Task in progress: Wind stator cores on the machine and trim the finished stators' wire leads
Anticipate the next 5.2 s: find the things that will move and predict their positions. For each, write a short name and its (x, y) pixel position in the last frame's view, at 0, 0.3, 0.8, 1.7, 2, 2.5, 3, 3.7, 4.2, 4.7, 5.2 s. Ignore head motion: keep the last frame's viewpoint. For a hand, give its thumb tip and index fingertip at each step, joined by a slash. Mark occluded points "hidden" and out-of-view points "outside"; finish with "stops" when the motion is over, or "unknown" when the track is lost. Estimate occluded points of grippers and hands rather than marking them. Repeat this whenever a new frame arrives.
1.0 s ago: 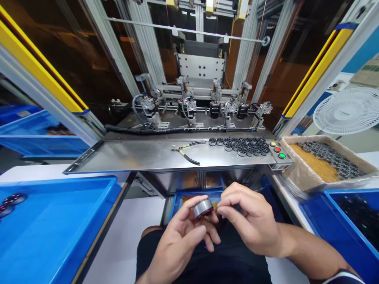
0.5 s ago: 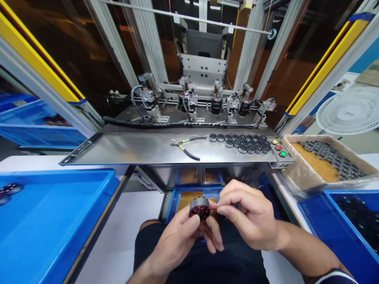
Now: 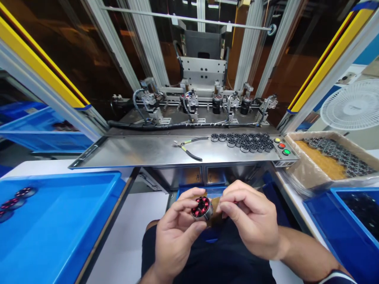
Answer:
wound stator with red coils: (202, 208) (197, 206) (204, 215) (203, 216) (202, 220) (195, 247) (174, 238) (142, 235) (132, 226) (145, 219) (165, 219)
wire cutters with green-black handles: (188, 148) (188, 148) (188, 148) (188, 148) (188, 148) (188, 148) (188, 148) (188, 148) (188, 148) (201, 198) (199, 237)
left hand: (203, 221)/(196, 205) (195, 217)/(191, 202) (202, 226)/(196, 198) (206, 229)/(205, 204) (200, 232)/(205, 212) (195, 256)/(203, 241) (173, 246)/(176, 231) (144, 246)/(139, 225) (126, 228)/(127, 220) (149, 224)/(143, 206) (169, 225)/(163, 206)
right hand: (220, 204)/(219, 212) (208, 218)/(211, 228) (220, 216)/(202, 221) (216, 221)/(215, 227) (234, 205)/(233, 209) (222, 223)/(223, 226) (190, 250)/(195, 249) (182, 183)/(183, 179) (186, 154)/(185, 146) (196, 217)/(192, 193) (205, 258)/(184, 225)

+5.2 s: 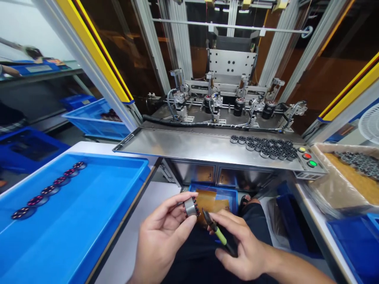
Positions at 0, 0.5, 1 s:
left hand: (193, 214)/(189, 196) (192, 214)/(189, 198) (190, 218)/(191, 212)

